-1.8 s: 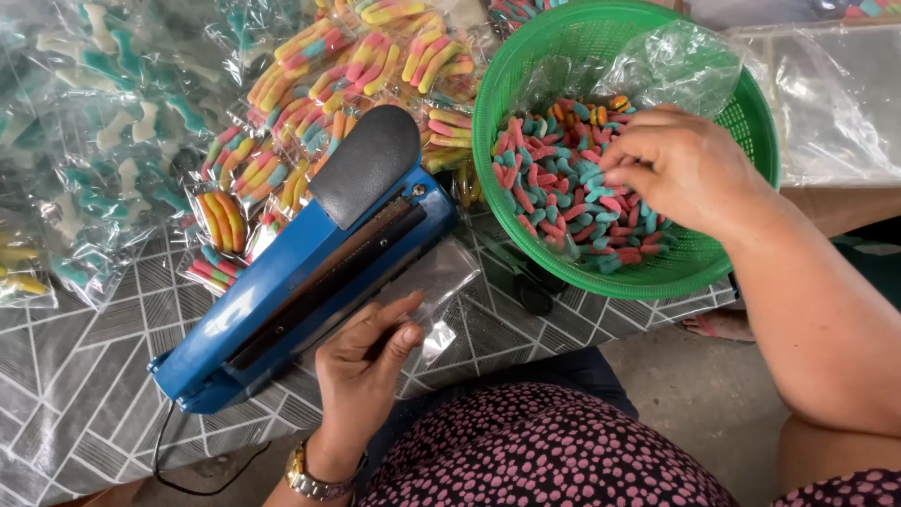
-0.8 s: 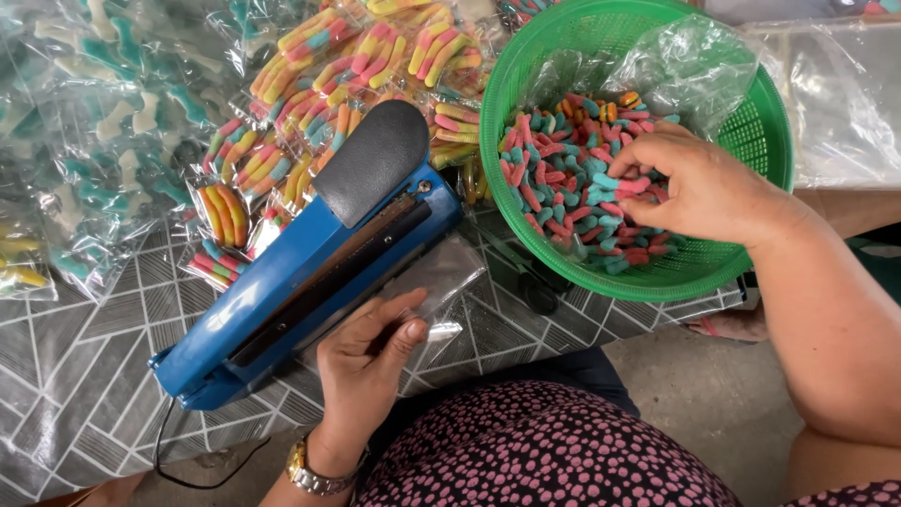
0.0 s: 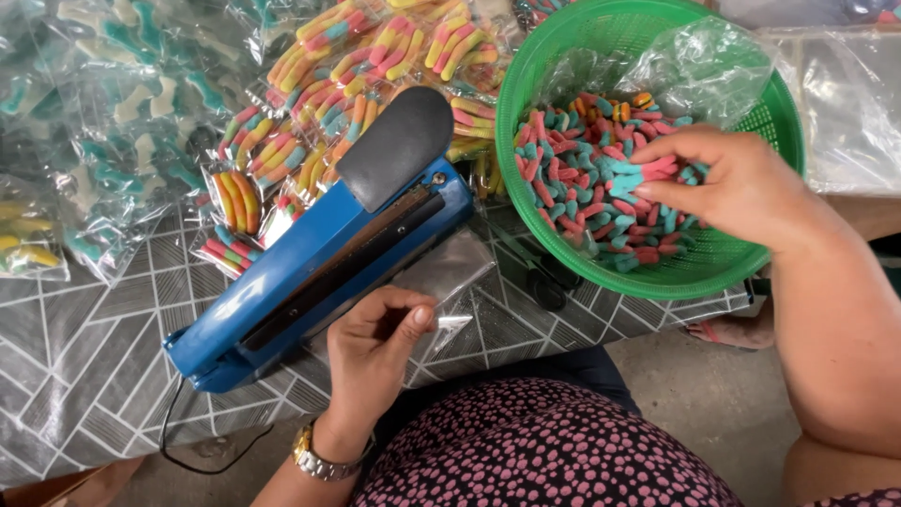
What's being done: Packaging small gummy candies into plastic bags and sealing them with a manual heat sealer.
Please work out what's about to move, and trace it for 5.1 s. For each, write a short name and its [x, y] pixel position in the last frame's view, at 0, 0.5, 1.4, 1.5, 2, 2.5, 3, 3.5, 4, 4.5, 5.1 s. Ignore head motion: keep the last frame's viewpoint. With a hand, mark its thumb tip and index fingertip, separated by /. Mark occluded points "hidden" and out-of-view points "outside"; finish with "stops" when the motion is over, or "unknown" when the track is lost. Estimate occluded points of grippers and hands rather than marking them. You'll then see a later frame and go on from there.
small clear plastic bag: [445, 324] [449, 327] [440, 342] [441, 348] [428, 307] [439, 335] [433, 359] [435, 359] [436, 367] [444, 351] [453, 325]
bunch of pink and blue gummy worms: [641, 173] [509, 273] [467, 291] [467, 289] [474, 263] [472, 292] [473, 304] [479, 305] [469, 335] [473, 316] [479, 299]
left hand: [428, 312]/[431, 306] [437, 318]/[457, 298] [428, 325]/[451, 286] [437, 334]/[458, 322] [424, 313]/[437, 290] [427, 327]/[445, 291] [427, 325]/[446, 368] [434, 331]/[459, 294] [436, 336]/[466, 303] [443, 345]/[458, 293] [438, 334]/[440, 293]
right hand: [642, 191]/[630, 160] [514, 296]/[497, 253] [476, 311]/[453, 277] [475, 307]/[452, 273] [476, 280]/[463, 250] [481, 309]/[457, 283] [485, 315]/[458, 295] [493, 316]/[456, 300] [486, 336]/[459, 336] [486, 323]/[449, 300] [485, 316]/[457, 287]

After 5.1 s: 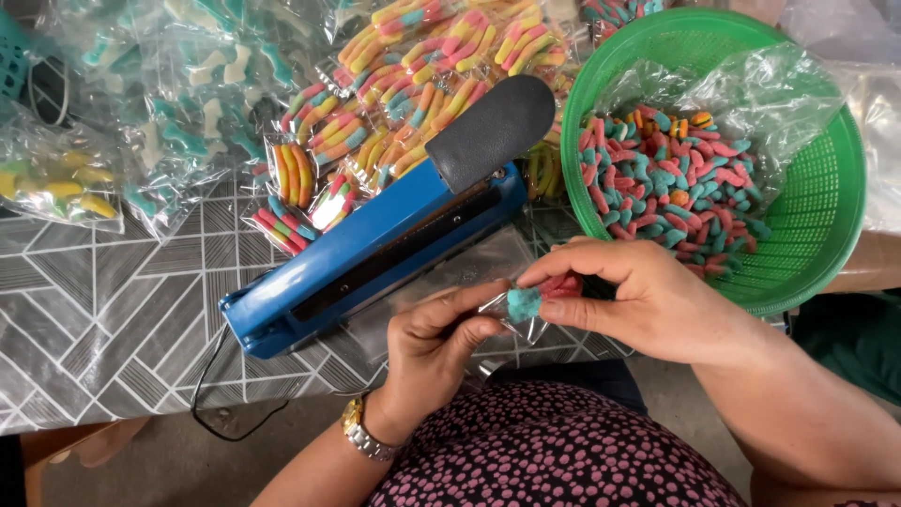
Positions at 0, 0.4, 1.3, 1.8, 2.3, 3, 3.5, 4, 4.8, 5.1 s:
small clear plastic bag: [512, 318] [496, 303] [516, 304] [517, 303] [510, 304] [497, 306] [492, 315] [494, 300] [464, 317] [464, 318]
bunch of pink and blue gummy worms: [539, 296] [533, 294] [522, 287] [523, 293] [513, 295] [498, 289] [498, 316] [494, 308] [464, 328] [469, 338]
left hand: [497, 326]/[501, 286] [498, 317]/[488, 276] [506, 316]/[502, 293] [504, 306]/[495, 302] [502, 301]/[491, 298] [498, 299]/[482, 296] [525, 351]/[499, 267] [518, 335]/[508, 303] [479, 344]/[483, 310] [482, 359]/[479, 319]
right hand: [544, 313]/[517, 282] [541, 310]/[518, 278] [543, 308]/[510, 257] [519, 290]/[507, 271] [520, 290]/[505, 277] [510, 309]/[505, 295] [529, 321]/[523, 320] [538, 310]/[527, 275] [702, 391]/[674, 328] [690, 388]/[672, 392]

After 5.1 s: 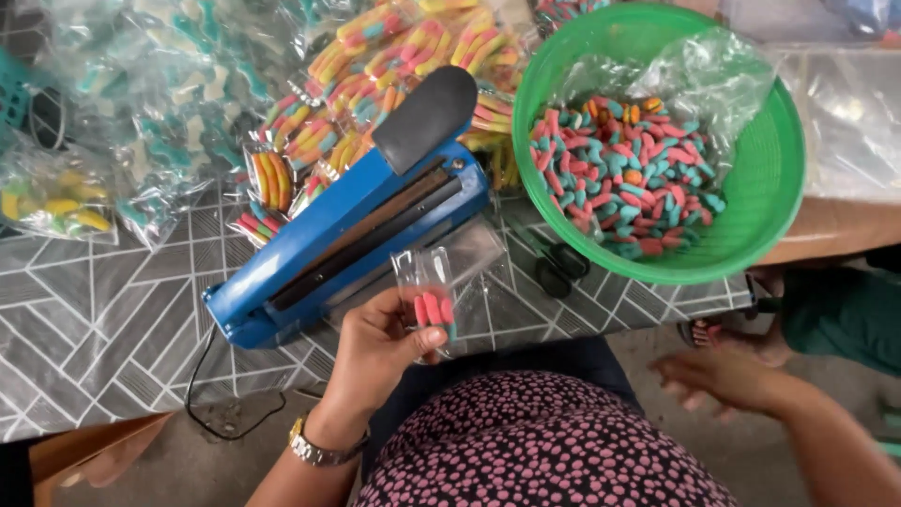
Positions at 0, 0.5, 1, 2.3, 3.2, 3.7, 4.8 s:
small clear plastic bag: [428, 296] [426, 299] [428, 304] [384, 260] stops
bunch of pink and blue gummy worms: [434, 314] [433, 308] [431, 309] [393, 275] [380, 261] stops
left hand: [445, 332]/[444, 297] [450, 321]/[438, 295] [468, 318]/[449, 298] [411, 289]/[399, 269] [397, 286]/[391, 272] [393, 280]/[406, 286] [400, 301]/[399, 305]
right hand: [665, 362]/[651, 368] [556, 363]/[556, 346] [512, 351]/[490, 287] [385, 238]/[386, 252] [368, 259]/[361, 224] [364, 258]/[358, 226] [403, 261]/[401, 242]

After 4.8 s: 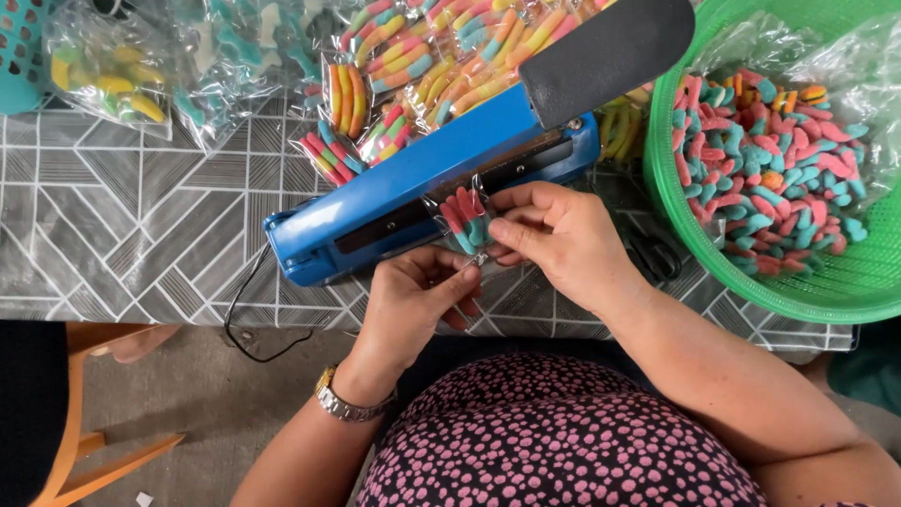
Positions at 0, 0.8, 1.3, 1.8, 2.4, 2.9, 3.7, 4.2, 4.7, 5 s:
blue heat sealer with black-handled lever: [450, 165] [450, 165] [450, 165] [445, 177] [441, 187] stops
left hand: [477, 272]/[472, 274] [485, 250]/[478, 265] [467, 247]/[468, 266] [468, 248]/[482, 264] [469, 249]/[481, 258] [477, 253]/[484, 262] [479, 260]/[487, 264] [479, 257]/[482, 258] stops
right hand: [492, 229]/[489, 205] [488, 264]/[491, 207] [505, 225]/[488, 212] unknown

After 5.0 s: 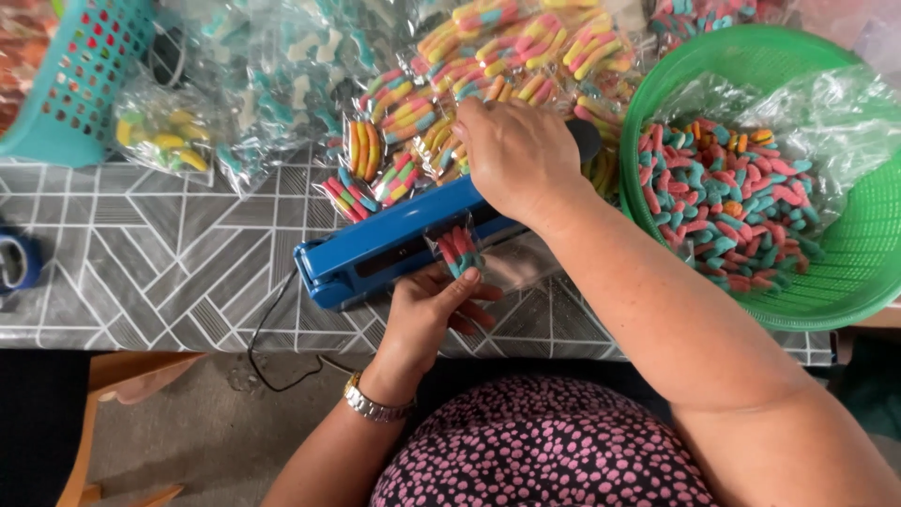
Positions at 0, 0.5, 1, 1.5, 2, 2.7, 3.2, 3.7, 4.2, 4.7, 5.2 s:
blue heat sealer with black-handled lever: [443, 220] [448, 201] [448, 201] [448, 201] [448, 201] [452, 202] [442, 217] [443, 217] [443, 218] [443, 217] [449, 196]
right hand: [464, 121]/[474, 132] [500, 223]/[476, 211] [491, 261]/[460, 217] [456, 262]/[430, 239] [496, 237]/[469, 209] [420, 91]/[454, 47] [460, 113]/[477, 97] [460, 115]/[482, 122] [456, 125]/[476, 129] [460, 115]/[481, 118] [509, 170]/[492, 167]

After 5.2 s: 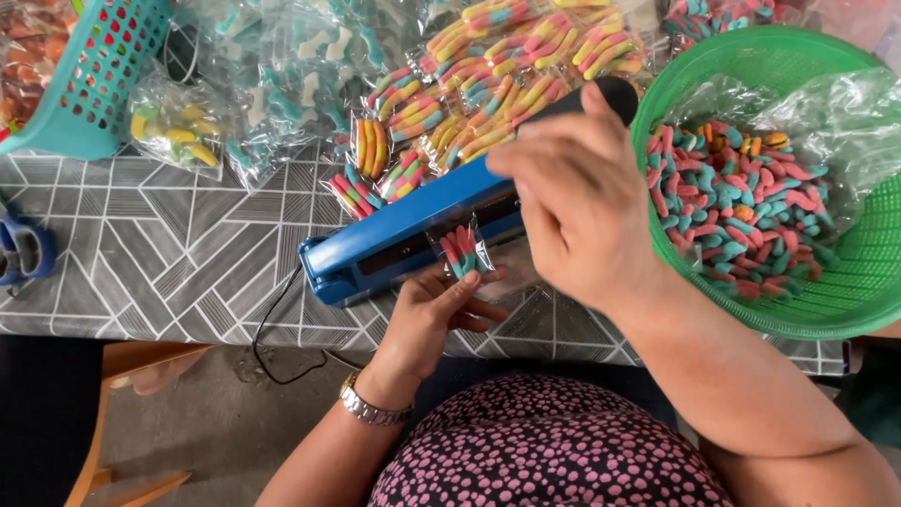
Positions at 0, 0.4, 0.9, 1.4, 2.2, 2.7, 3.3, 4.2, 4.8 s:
small clear plastic bag: [460, 246] [459, 244] [451, 250] [459, 245] [459, 246] [462, 245] [472, 250] [491, 287] [488, 275]
bunch of pink and blue gummy worms: [462, 251] [461, 249] [452, 256] [460, 250] [461, 252] [463, 253] [478, 268] [492, 299] [492, 283]
left hand: [477, 272]/[492, 268] [476, 271]/[487, 271] [474, 269]/[487, 276] [473, 266]/[486, 272] [474, 268]/[488, 274] [479, 268]/[489, 270] [498, 284]/[501, 283] [476, 277]/[483, 275] [487, 275]/[485, 266]
right hand: [514, 169]/[497, 166] [502, 237]/[471, 207] [467, 253]/[439, 230] [485, 205]/[507, 232] [466, 214]/[456, 209] [497, 231]/[492, 218] [492, 251]/[506, 220] [499, 272]/[502, 249] [516, 253]/[505, 233]

